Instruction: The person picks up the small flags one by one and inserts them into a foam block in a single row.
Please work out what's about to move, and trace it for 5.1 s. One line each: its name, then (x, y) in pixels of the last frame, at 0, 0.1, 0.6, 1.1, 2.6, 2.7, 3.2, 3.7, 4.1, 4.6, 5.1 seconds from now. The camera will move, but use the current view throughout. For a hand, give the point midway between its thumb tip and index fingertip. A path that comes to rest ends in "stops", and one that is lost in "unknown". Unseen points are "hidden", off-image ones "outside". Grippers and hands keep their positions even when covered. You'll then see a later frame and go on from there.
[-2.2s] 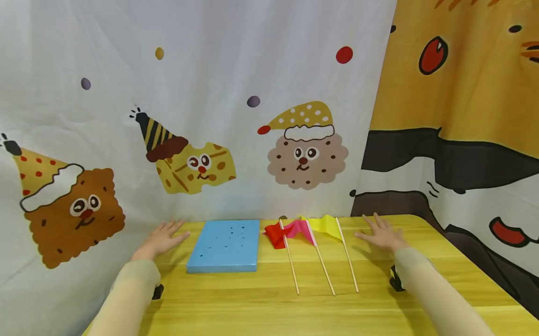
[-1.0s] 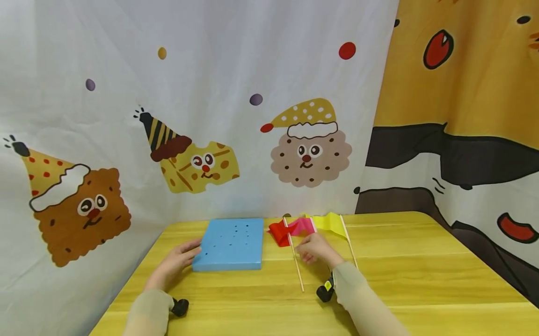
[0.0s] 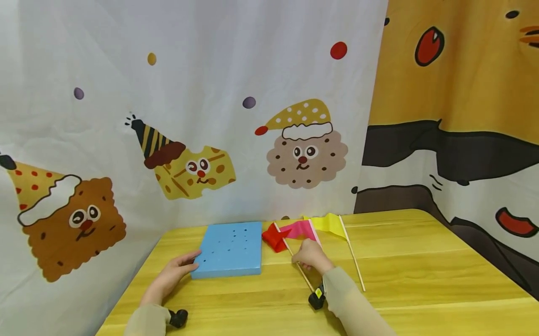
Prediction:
small red flag on a stick: (277, 240) (277, 240) (280, 241) (280, 242) (270, 193) (266, 190) (243, 179) (221, 178) (217, 182) (212, 183) (208, 188)
right hand: (298, 264) (299, 263) (302, 258) (300, 254) (287, 207) (282, 204) (257, 199) (236, 199) (228, 203) (221, 207) (219, 210)

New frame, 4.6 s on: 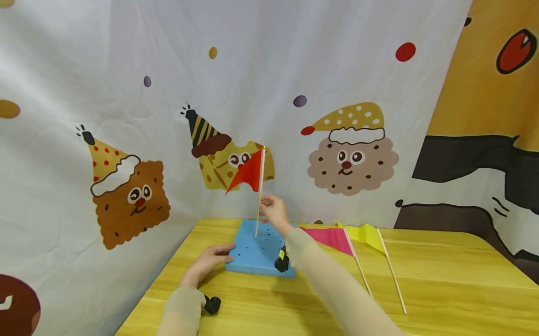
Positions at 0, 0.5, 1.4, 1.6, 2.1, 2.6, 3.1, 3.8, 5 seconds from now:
small red flag on a stick: (253, 178) (249, 183) (245, 193) stops
right hand: (259, 203) (257, 206) (253, 213) (253, 214) (286, 218) (352, 241) (368, 268) (367, 277) (359, 257)

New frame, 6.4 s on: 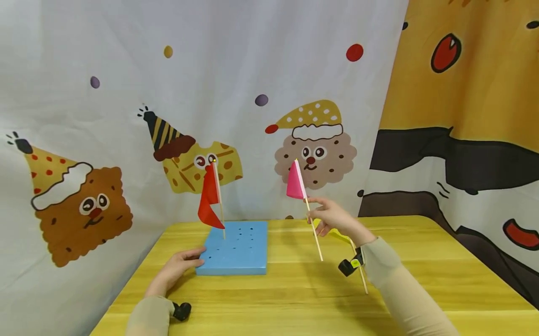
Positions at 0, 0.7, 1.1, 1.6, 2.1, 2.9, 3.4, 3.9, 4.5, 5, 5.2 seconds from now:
small pink flag on a stick: (297, 189) (262, 182) (247, 179) (238, 178) (234, 181) (232, 181) (229, 185) stops
right hand: (308, 208) (269, 203) (252, 200) (242, 198) (238, 199) (236, 201) (234, 204) (234, 208) (235, 213) (275, 221) (300, 225)

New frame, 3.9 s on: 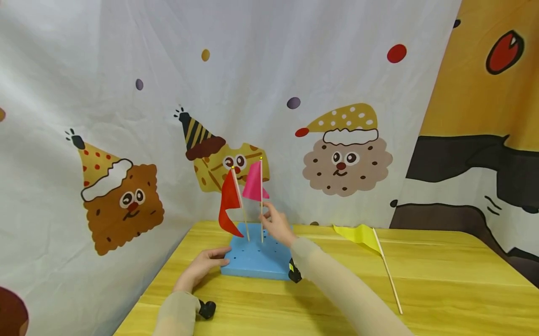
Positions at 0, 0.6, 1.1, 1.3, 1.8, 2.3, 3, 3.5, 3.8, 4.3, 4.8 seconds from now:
small yellow flag on a stick: (371, 239) (371, 239) (371, 239) (371, 239) (371, 239) (373, 238) (376, 237) (374, 240) (373, 235) (376, 214) (349, 201)
right hand: (260, 210) (261, 215) (302, 226) (328, 233) (384, 252) (395, 272) (398, 272) (390, 263) (390, 256) (386, 236) (357, 228)

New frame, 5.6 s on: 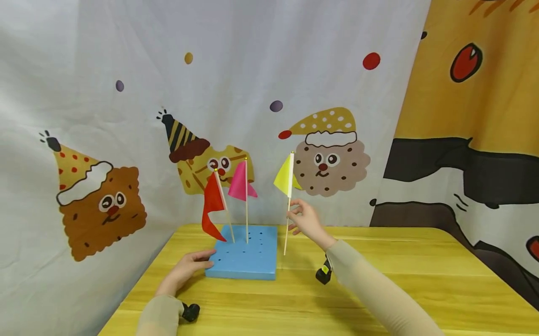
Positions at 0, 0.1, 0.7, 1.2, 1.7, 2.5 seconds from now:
small yellow flag on a stick: (286, 184) (282, 181) (264, 179) (261, 184) (259, 186) (258, 187)
right hand: (288, 210) (284, 207) (267, 203) (264, 207) (263, 208) (267, 212)

